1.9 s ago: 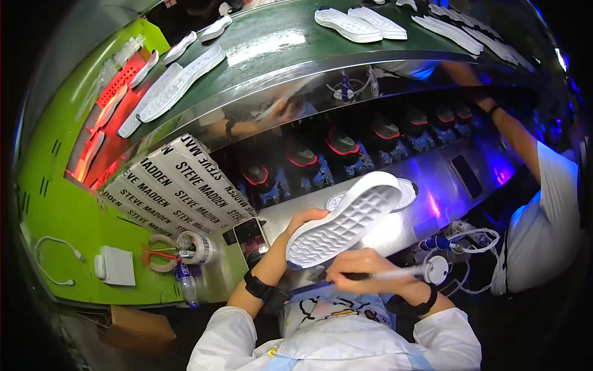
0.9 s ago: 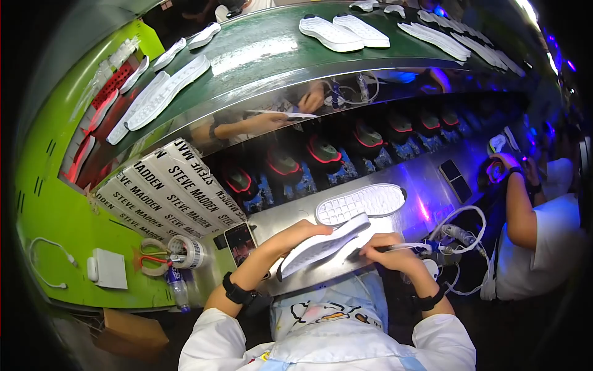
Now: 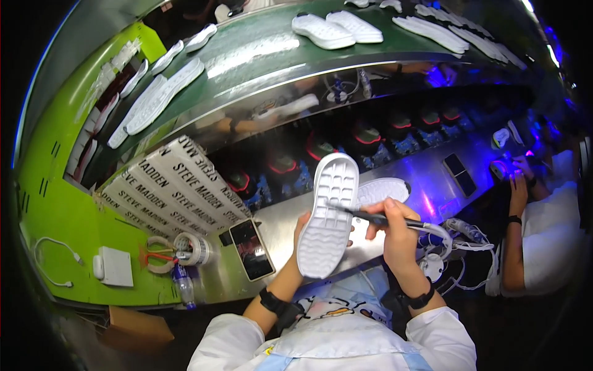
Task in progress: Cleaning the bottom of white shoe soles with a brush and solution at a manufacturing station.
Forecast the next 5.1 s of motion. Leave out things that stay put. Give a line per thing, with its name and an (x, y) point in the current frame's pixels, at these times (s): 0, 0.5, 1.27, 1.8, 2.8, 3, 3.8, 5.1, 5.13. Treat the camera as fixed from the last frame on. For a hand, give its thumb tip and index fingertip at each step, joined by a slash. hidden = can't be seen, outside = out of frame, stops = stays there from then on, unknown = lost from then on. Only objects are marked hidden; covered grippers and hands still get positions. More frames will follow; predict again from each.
black brush with feed tube: (369, 216) (405, 237) (393, 218) (367, 237) (346, 279) (377, 268) (347, 265) (395, 257) (400, 256)
white shoe sole: (328, 215) (243, 96) (181, 71) stops
white shoe sole: (322, 31) (322, 31) (313, 33) (333, 233) (351, 258) (333, 245) (320, 214) (347, 248) (350, 248)
left hand: (314, 212)/(344, 210) (258, 114)/(285, 99) (298, 40)/(289, 37) (304, 234)/(337, 231) (347, 239)/(353, 250) (323, 214)/(345, 226) (301, 212)/(333, 197) (356, 232)/(361, 233) (357, 232)/(362, 234)
right hand: (383, 208)/(369, 211) (430, 242)/(404, 241) (391, 225)/(391, 208) (354, 242)/(353, 228) (345, 289)/(334, 282) (372, 277)/(364, 266) (329, 273)/(322, 263) (385, 258)/(380, 258) (390, 256)/(386, 257)

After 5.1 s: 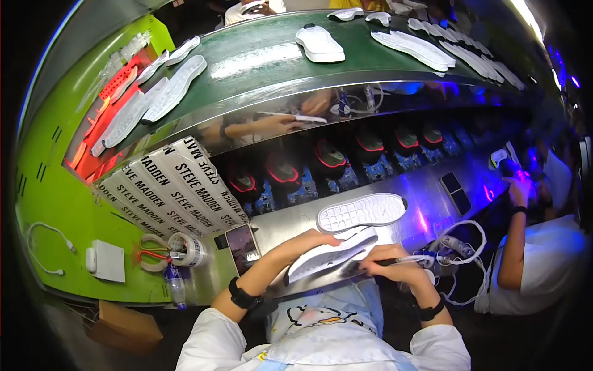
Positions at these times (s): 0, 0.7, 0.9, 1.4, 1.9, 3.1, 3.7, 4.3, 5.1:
black brush with feed tube: (380, 263) (385, 254) (366, 248) (400, 234) (321, 290) (358, 294) (365, 236) (366, 244) (323, 281)
white shoe sole: (332, 255) (177, 84) stops
white shoe sole: (320, 44) (320, 44) (301, 37) (289, 105) (321, 246) (322, 268) (348, 215) (345, 220) (312, 219)
left hand: (339, 241)/(344, 244) (243, 88)/(276, 74) (310, 35)/(291, 37) (268, 125)/(266, 97) (292, 252)/(309, 243) (336, 247)/(339, 261) (347, 279)/(346, 263) (312, 230)/(320, 225) (295, 224)/(331, 211)
right hand: (371, 264)/(366, 265) (416, 252)/(394, 254) (389, 248)/(368, 242) (397, 244)/(397, 228) (316, 288)/(313, 279) (353, 301)/(343, 291) (374, 240)/(368, 231) (374, 247)/(367, 235) (311, 285)/(306, 274)

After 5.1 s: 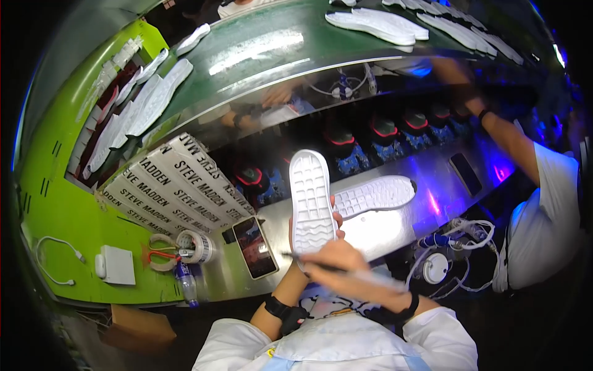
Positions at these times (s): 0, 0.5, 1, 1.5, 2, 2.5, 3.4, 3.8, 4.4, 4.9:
black brush with feed tube: (324, 266) (360, 269) (360, 283) (379, 266) (401, 251) (412, 233) (409, 226) (409, 221) (338, 280) (333, 286)
white shoe sole: (311, 206) (317, 201) (352, 216) (350, 243) (336, 243) (319, 246) (162, 81) stops
white shoe sole: (370, 28) (370, 28) (370, 28) (370, 28) (370, 28) (370, 28) (341, 29) (280, 35) (334, 233) (320, 216)
left hand: (295, 213)/(329, 197) (293, 200)/(332, 190) (329, 202)/(360, 213) (348, 223)/(358, 231) (341, 225)/(347, 233) (317, 232)/(331, 233) (360, 32)/(343, 20) (259, 43)/(251, 37) (309, 236)/(331, 231) (297, 218)/(325, 210)
right hand: (313, 272)/(307, 261) (330, 275)/(323, 274) (338, 285)/(333, 278) (362, 270)/(356, 267) (391, 251)/(382, 254) (415, 225)/(405, 226) (401, 241)/(400, 223) (405, 226)/(407, 211) (330, 277)/(327, 268) (328, 287)/(318, 276)

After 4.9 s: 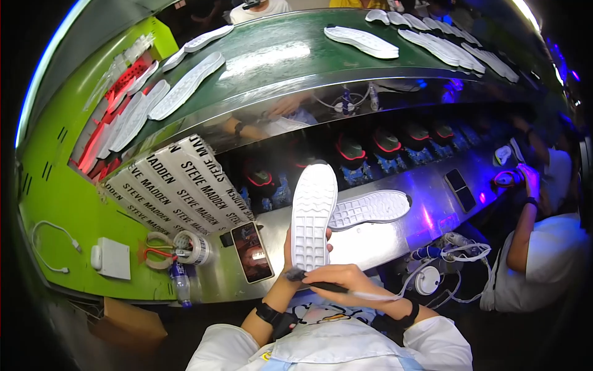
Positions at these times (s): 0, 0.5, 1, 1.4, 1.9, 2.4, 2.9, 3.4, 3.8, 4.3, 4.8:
black brush with feed tube: (324, 286) (351, 283) (363, 242) (328, 282) (356, 273) (367, 278) (394, 258) (388, 249) (374, 238) (408, 231) (357, 248)
white shoe sole: (313, 223) (344, 262) (327, 232) (318, 224) (334, 214) (358, 242) (343, 244) (257, 111) (183, 78) stops
white shoe sole: (361, 41) (361, 41) (361, 41) (361, 41) (361, 41) (361, 41) (361, 41) (361, 41) (321, 35) (297, 46) (331, 251)
left hand: (291, 225)/(318, 217) (345, 246)/(354, 254) (307, 231)/(339, 222) (301, 222)/(331, 213) (309, 212)/(344, 211) (340, 243)/(355, 235) (351, 233)/(351, 238) (263, 115)/(302, 114) (345, 44)/(345, 33) (282, 48)/(276, 41) (301, 246)/(330, 244)
right hand: (319, 287)/(310, 277) (345, 291)/(333, 285) (346, 249)/(342, 237) (321, 285)/(315, 277) (337, 274)/(332, 279) (352, 281)/(351, 279) (380, 259)/(379, 260) (409, 256)/(390, 251) (365, 245)/(371, 228) (403, 236)/(407, 225) (346, 254)/(347, 242)

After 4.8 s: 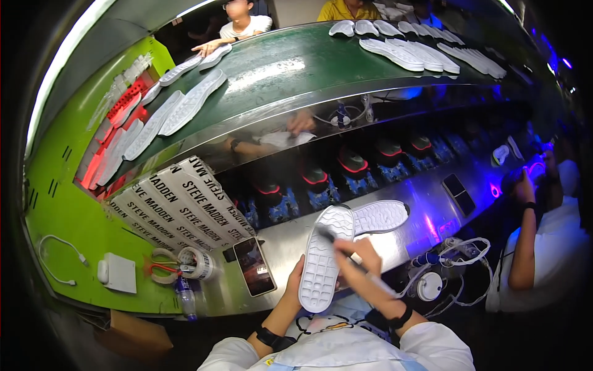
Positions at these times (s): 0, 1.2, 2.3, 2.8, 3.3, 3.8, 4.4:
black brush with feed tube: (348, 253) (382, 259) (355, 282) (358, 290) (381, 275) (385, 257) (404, 251)
white shoe sole: (325, 258) (343, 253) (337, 227) (358, 250) (339, 258) (230, 116) (185, 104)
white shoe sole: (391, 55) (391, 55) (391, 55) (391, 55) (391, 55) (391, 55) (360, 52)
left hand: (299, 256)/(326, 253) (332, 234)/(357, 245) (316, 221)/(349, 221) (345, 255)/(357, 238) (348, 242)/(351, 249) (259, 138)/(283, 129) (386, 69)/(385, 54)
right hand: (339, 259)/(338, 248) (375, 269)/(371, 257) (335, 281)/(329, 282) (345, 290)/(342, 289) (368, 274)/(365, 277) (412, 258)/(390, 262) (400, 257)/(399, 244)

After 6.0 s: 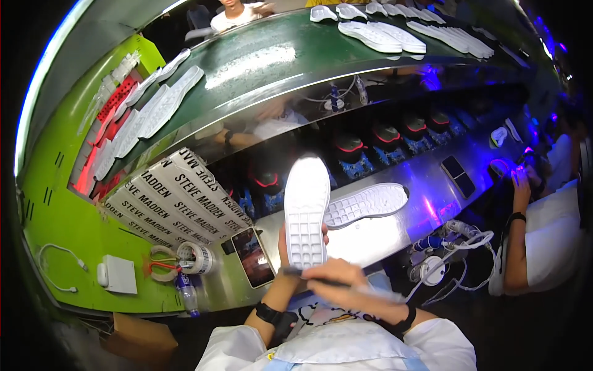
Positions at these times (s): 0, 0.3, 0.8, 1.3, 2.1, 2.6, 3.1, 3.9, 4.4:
black brush with feed tube: (326, 280) (334, 278) (365, 248) (332, 277) (373, 274) (395, 257) (403, 233) (405, 245) (392, 236)
white shoe sole: (307, 215) (345, 233) (328, 221) (317, 216) (361, 232) (339, 242) (331, 236) (325, 255) (321, 248)
left hand: (284, 223)/(317, 217) (322, 215)/(345, 221) (302, 220)/(340, 210) (298, 217)/(326, 200) (345, 224)/(361, 231) (348, 224)/(351, 233) (322, 227)/(341, 229) (321, 252)/(330, 248) (308, 243)/(337, 239)
right hand: (317, 282)/(310, 271) (327, 285)/(314, 277) (355, 257)/(351, 247) (323, 278)/(316, 268) (351, 281)/(346, 276) (374, 264)/(369, 267) (394, 226)/(388, 230) (393, 249)/(384, 249) (402, 227)/(390, 231)

